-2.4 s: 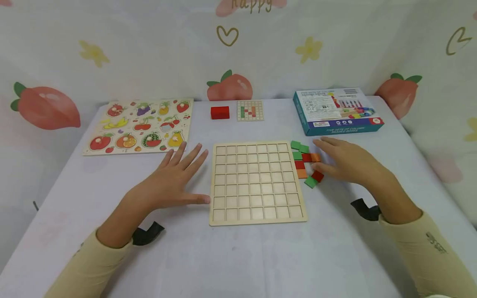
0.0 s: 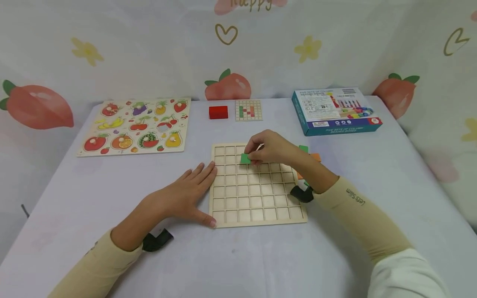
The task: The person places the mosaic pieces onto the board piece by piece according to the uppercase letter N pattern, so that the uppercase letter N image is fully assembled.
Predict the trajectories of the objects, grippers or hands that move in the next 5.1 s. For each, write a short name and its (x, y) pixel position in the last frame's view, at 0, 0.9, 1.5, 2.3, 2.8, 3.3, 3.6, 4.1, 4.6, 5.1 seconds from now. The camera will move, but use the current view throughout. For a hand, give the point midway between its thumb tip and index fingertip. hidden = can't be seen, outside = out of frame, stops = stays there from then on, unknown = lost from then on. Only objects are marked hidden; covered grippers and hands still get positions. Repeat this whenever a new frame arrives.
green square tile: (245, 159) (230, 168) stops
green square tile: (297, 156) (297, 156) (297, 156) (297, 156) (297, 156) (297, 156) (297, 157) (299, 157) (285, 161) (259, 168)
right hand: (246, 158) (229, 167) (230, 172) (291, 156) (296, 157) (296, 158) (298, 158) (300, 155) (285, 159) (260, 167)

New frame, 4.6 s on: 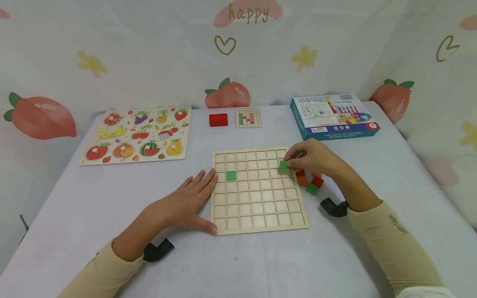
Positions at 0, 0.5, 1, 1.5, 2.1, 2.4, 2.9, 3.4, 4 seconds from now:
green square tile: (285, 166) (259, 173) (241, 181) (231, 187) stops
right hand: (284, 164) (260, 172) (240, 179) (231, 184) (228, 189) (231, 183) (285, 156) (300, 155) (302, 155)

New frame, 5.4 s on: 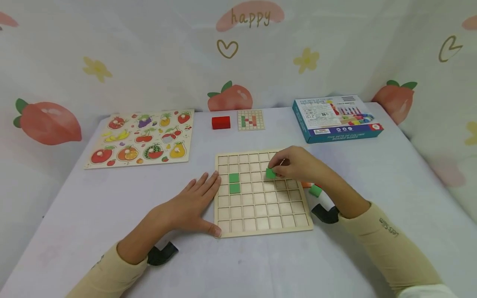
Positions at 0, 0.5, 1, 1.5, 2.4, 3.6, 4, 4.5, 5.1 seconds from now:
green square tile: (271, 174) (246, 189) (235, 200) stops
green square tile: (315, 190) (315, 190) (315, 190) (315, 190) hidden (315, 190) (318, 192) (307, 197) (270, 200)
right hand: (270, 171) (243, 187) (232, 199) (234, 200) (282, 190) (312, 195) (315, 196) (309, 198) (271, 200)

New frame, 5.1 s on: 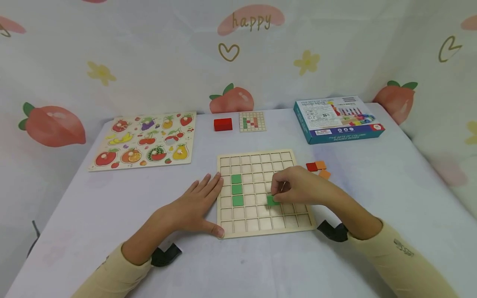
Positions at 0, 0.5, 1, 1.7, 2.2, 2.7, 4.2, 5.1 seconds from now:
green square tile: (272, 200) (247, 206) (238, 213) stops
red square tile: (305, 174) (305, 174) (305, 174) (305, 174) (305, 174) (305, 174) (286, 174) (249, 189)
right hand: (273, 201) (246, 208) (237, 214) (243, 211) (289, 182) (301, 177) (286, 172) (249, 187)

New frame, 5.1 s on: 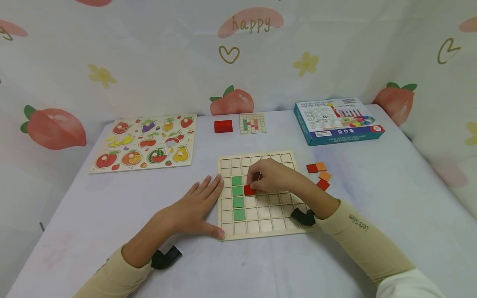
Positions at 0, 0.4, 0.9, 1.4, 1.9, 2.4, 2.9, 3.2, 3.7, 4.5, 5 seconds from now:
red square tile: (312, 168) (312, 168) (311, 168) (311, 169) (311, 169) (313, 169) (309, 171) (301, 176) (282, 188) (262, 200) (262, 200)
right hand: (249, 188) (247, 189) (273, 179) (311, 171) (312, 172) (314, 172) (309, 170) (301, 174) (282, 186) (264, 198) (262, 199)

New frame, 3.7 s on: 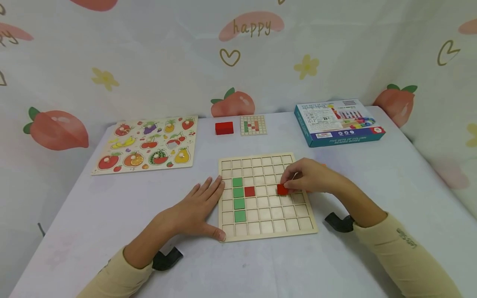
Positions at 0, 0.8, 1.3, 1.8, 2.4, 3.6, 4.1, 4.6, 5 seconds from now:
red square tile: (282, 190) (263, 201) stops
red square tile: (324, 185) (324, 185) (324, 185) hidden hidden (328, 185) (310, 188) (290, 194) (278, 199)
right hand: (282, 187) (264, 199) (262, 200) (276, 197) (308, 194) (326, 185) (310, 187) (290, 193) (278, 198)

